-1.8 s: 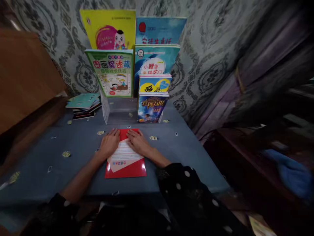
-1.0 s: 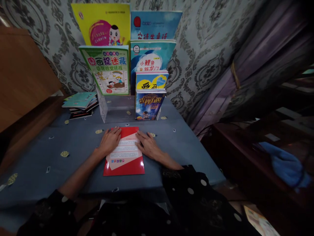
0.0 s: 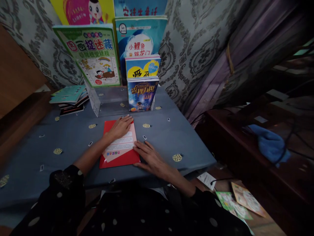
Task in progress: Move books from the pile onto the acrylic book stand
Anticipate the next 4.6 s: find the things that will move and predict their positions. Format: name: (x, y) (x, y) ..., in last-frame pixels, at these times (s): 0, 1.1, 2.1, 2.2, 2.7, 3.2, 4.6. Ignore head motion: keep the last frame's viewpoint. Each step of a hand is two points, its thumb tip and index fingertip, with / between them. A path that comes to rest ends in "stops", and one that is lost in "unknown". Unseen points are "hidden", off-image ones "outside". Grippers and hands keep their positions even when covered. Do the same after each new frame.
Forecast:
left hand: (130, 124)/(134, 119) (131, 125)/(135, 121) (132, 137)/(138, 133) (132, 139)/(138, 134) (133, 146)/(140, 140) (134, 154)/(139, 149) (131, 168)/(138, 160)
right hand: (134, 164)/(131, 148) (135, 158)/(134, 139) (135, 158)/(136, 137) (135, 158)/(136, 137) (135, 158)/(136, 137) (136, 158)/(137, 138) (135, 157)/(131, 145)

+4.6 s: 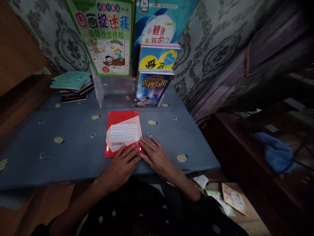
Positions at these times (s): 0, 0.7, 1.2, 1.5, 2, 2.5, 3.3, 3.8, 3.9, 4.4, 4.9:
left hand: (134, 164)/(142, 157) (135, 164)/(144, 155) (127, 155)/(130, 144) (115, 132)/(118, 125) (111, 125)/(114, 119) (112, 121)/(114, 115) (118, 118)/(120, 112) (125, 118)/(127, 112) (126, 118)/(129, 112) (135, 118)/(138, 113) (134, 118)/(138, 113)
right hand: (140, 154)/(136, 141) (136, 124)/(134, 118) stops

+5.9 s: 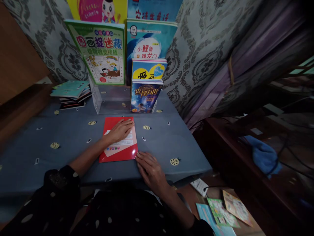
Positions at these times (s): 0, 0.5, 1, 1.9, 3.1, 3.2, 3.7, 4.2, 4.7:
red-bordered picture puzzle book: (119, 139) (119, 139) (119, 139) (119, 139) (119, 139) (120, 138) (107, 138) (104, 138) (104, 137)
left hand: (131, 129)/(136, 124) (133, 140)/(139, 136) (134, 152)/(141, 146) (108, 136)/(110, 128) (139, 169)/(142, 158) (140, 167)/(142, 157) (118, 159)/(115, 162) (122, 141)/(120, 139) (120, 136)/(117, 141)
right hand: (139, 164)/(131, 158) (139, 164)/(131, 157) (139, 164)/(131, 157) (138, 164)/(131, 157) (140, 154)/(134, 148) (136, 146)/(132, 140) (131, 126)/(129, 123) (133, 123)/(130, 128) (135, 121)/(131, 124)

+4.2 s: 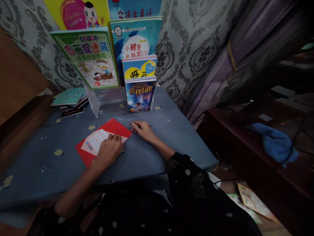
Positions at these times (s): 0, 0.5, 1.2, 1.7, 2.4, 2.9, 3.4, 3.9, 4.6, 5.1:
red-bordered picture puzzle book: (104, 141) (104, 140) (103, 143) (116, 140) (119, 138) (119, 137) (119, 137) (117, 139) stops
left hand: (122, 143)/(120, 140) (119, 138)/(117, 143) (115, 142)/(118, 141) (105, 145)/(102, 143) (125, 156)/(125, 150) (122, 154)/(125, 150) (122, 153)/(124, 150) (113, 143)/(114, 135) (111, 131)/(107, 123) (104, 141)/(106, 134)
right hand: (131, 124)/(129, 128) (133, 121)/(129, 125) (126, 129)/(130, 136) (129, 129)/(126, 128) (129, 129)/(126, 129) (129, 130)/(126, 129) (130, 128)/(127, 128) (131, 129)/(127, 129) (129, 133)/(126, 132) (128, 134)/(125, 132)

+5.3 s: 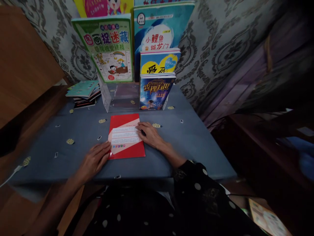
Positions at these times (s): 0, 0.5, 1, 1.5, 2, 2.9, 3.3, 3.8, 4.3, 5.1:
red-bordered picture puzzle book: (126, 136) (126, 136) (126, 136) (126, 136) (126, 136) (128, 127) (129, 135) (129, 140) stops
left hand: (107, 155)/(114, 147) (109, 152)/(115, 146) (121, 128)/(120, 120) (141, 134)/(143, 123) (137, 172)/(137, 145) (121, 120)/(111, 124) (126, 106)/(124, 104) (120, 124)/(122, 120) (120, 125)/(121, 124) (117, 126)/(118, 119)
right hand: (138, 131)/(134, 129) (138, 131)/(134, 129) (138, 130)/(134, 128) (143, 122)/(139, 116) (132, 139)/(130, 129) (142, 134)/(139, 134) (142, 139)/(142, 136) (142, 140)/(138, 134) (142, 133)/(137, 129) (120, 127)/(116, 121)

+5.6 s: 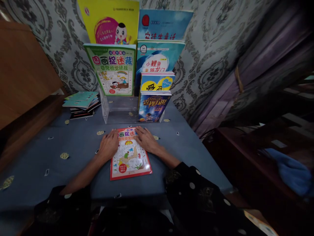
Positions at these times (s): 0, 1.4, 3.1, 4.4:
red-bordered picture puzzle book: (129, 153) (129, 153) (127, 154) (117, 119)
left hand: (116, 139)/(119, 131) (149, 188)/(158, 174) unknown
right hand: (134, 137)/(133, 130) (135, 135)/(136, 126) (132, 160)/(131, 148) (133, 119)/(131, 111)

